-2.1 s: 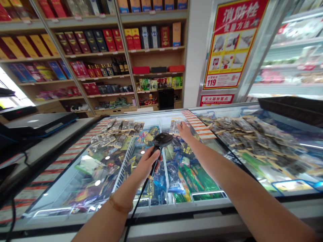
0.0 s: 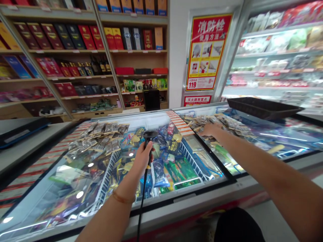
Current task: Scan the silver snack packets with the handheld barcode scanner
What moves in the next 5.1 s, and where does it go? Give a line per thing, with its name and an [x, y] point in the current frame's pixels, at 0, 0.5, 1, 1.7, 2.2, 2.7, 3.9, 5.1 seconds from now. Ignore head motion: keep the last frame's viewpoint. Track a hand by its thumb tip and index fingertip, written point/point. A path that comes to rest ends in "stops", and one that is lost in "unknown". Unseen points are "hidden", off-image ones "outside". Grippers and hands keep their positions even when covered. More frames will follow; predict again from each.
black handheld barcode scanner: [149, 137] [148, 139] [148, 139] [157, 141] [160, 141] [106, 136] [141, 132] [150, 136]
silver snack packet: hidden hidden [199, 127] [161, 127] [162, 128] [154, 130] hidden hidden
left hand: [154, 140]/[152, 146] [153, 140]/[150, 147] [153, 140]/[151, 147] [161, 146]/[158, 151] [163, 147]/[159, 153] [111, 136]/[113, 143] [144, 134]/[143, 140] [155, 143]/[152, 146]

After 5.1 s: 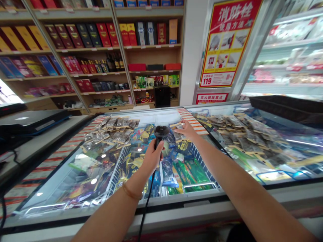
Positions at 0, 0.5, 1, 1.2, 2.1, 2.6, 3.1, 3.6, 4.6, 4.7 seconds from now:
black handheld barcode scanner: [161, 133] [170, 137] [173, 140] [168, 137] [54, 151] [144, 128] [167, 133] [161, 134] [178, 139] [179, 140]
silver snack packet: hidden hidden hidden hidden hidden hidden [213, 123] [182, 129] [183, 127] [184, 127]
left hand: [165, 141]/[162, 144] [172, 147]/[169, 152] [174, 148]/[171, 152] [171, 144]/[167, 149] [61, 151]/[66, 158] [147, 128]/[147, 136] [170, 138]/[167, 144] [166, 136]/[163, 143] [179, 147]/[174, 153] [180, 148]/[175, 153]

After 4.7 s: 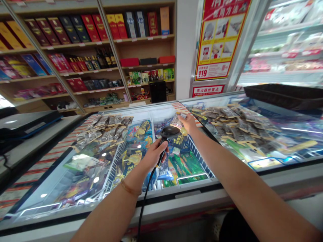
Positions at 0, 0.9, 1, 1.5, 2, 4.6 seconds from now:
black handheld barcode scanner: [169, 134] [94, 138] [68, 145] [52, 151] [141, 124] [162, 132]
silver snack packet: [178, 121] [159, 126] [135, 132] [118, 134] hidden hidden
left hand: [169, 141]/[166, 147] [98, 140]/[100, 148] [74, 147]/[77, 155] [58, 153]/[63, 160] [144, 126]/[145, 135] [164, 141]/[162, 147]
right hand: [178, 116]/[179, 116] [158, 132]/[161, 132] [136, 141]/[141, 138] [118, 139]/[121, 128] unknown

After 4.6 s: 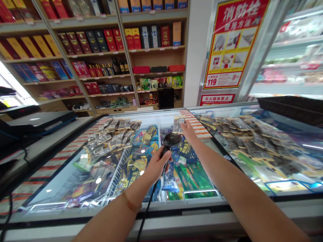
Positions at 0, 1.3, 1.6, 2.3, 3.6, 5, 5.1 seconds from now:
black handheld barcode scanner: [171, 141] [103, 135] [147, 130] [157, 137] [170, 141] [91, 141] [78, 144]
silver snack packet: hidden hidden hidden hidden [183, 126] [156, 129] [144, 133]
left hand: [173, 151]/[170, 156] [107, 137]/[111, 145] [150, 131]/[150, 139] [161, 142]/[159, 148] [172, 150]/[169, 156] [97, 143]/[99, 151] [85, 146]/[88, 153]
right hand: [180, 123]/[179, 122] [152, 126]/[152, 120] unknown

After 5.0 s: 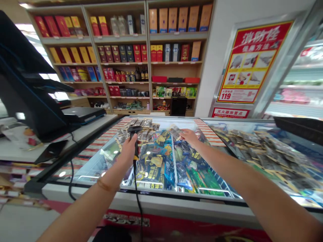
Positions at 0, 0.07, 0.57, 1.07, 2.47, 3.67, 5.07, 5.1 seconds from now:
black handheld barcode scanner: [134, 131] [126, 132] [111, 134] [175, 129] [188, 140] [194, 142] [153, 128] [157, 128]
silver snack packet: [175, 132] [165, 133] [149, 135] hidden hidden hidden hidden hidden
left hand: [138, 133]/[137, 140] [130, 134]/[130, 140] [115, 136]/[116, 142] [179, 130]/[176, 137] [191, 144]/[186, 149] [197, 148]/[191, 153] [157, 129]/[155, 136] [161, 129]/[159, 136]
right hand: [179, 134]/[180, 132] [170, 135]/[171, 133] [152, 135]/[152, 130] [218, 137]/[218, 136] [193, 138]/[200, 133] [201, 132]/[201, 132] [191, 134]/[189, 132] [197, 135]/[194, 133]

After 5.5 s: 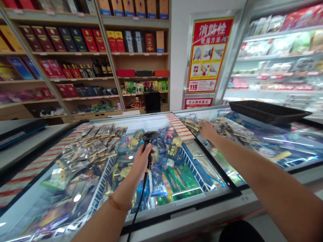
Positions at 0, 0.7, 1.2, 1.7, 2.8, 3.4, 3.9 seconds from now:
black handheld barcode scanner: [149, 138] [147, 142] [154, 143] [158, 144] [165, 146] [103, 146] [16, 172]
silver snack packet: hidden [163, 137] [166, 134] [167, 131] [170, 132] [160, 132] [110, 141]
left hand: [154, 142]/[152, 149] [151, 145]/[149, 151] [157, 149]/[155, 154] [160, 150]/[157, 155] [166, 155]/[163, 160] [108, 148]/[110, 156] [25, 172]/[33, 180]
right hand: [202, 131]/[201, 130] [165, 137]/[166, 140] [168, 133]/[171, 131] [165, 136]/[167, 130] [170, 128]/[168, 128] [160, 135]/[160, 133] [106, 142]/[110, 138]

